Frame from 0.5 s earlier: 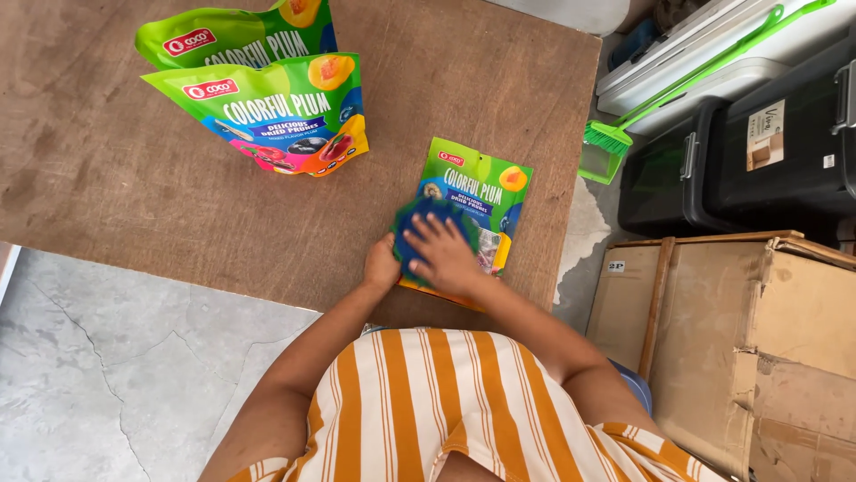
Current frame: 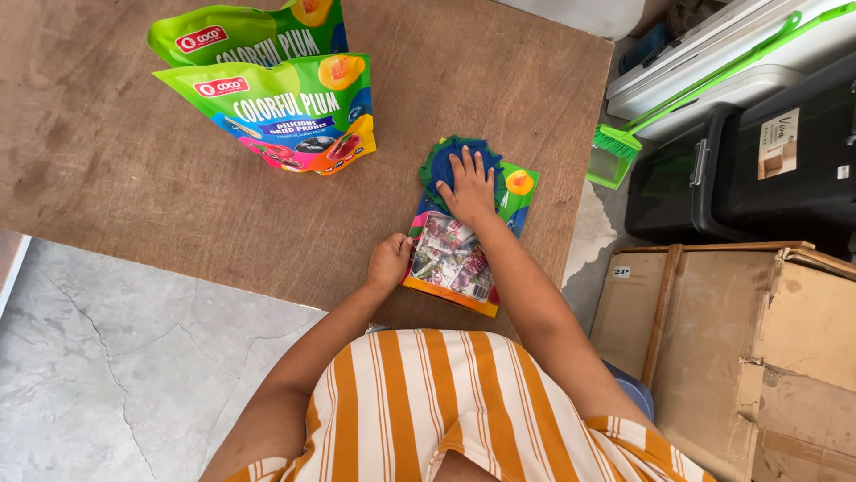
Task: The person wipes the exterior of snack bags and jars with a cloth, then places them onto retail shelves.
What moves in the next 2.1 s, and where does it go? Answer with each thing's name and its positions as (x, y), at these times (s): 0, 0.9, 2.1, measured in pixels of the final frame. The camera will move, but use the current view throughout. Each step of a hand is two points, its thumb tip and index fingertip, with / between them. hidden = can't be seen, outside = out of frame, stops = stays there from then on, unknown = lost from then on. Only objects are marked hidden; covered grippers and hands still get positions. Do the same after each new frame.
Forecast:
blue and green cloth: (459, 171) (451, 224) (481, 234)
left hand: (410, 238)/(407, 247) (406, 236)/(405, 237) (412, 227)/(411, 230)
right hand: (438, 185)/(453, 153) (425, 242)/(429, 209) (453, 248)/(470, 215)

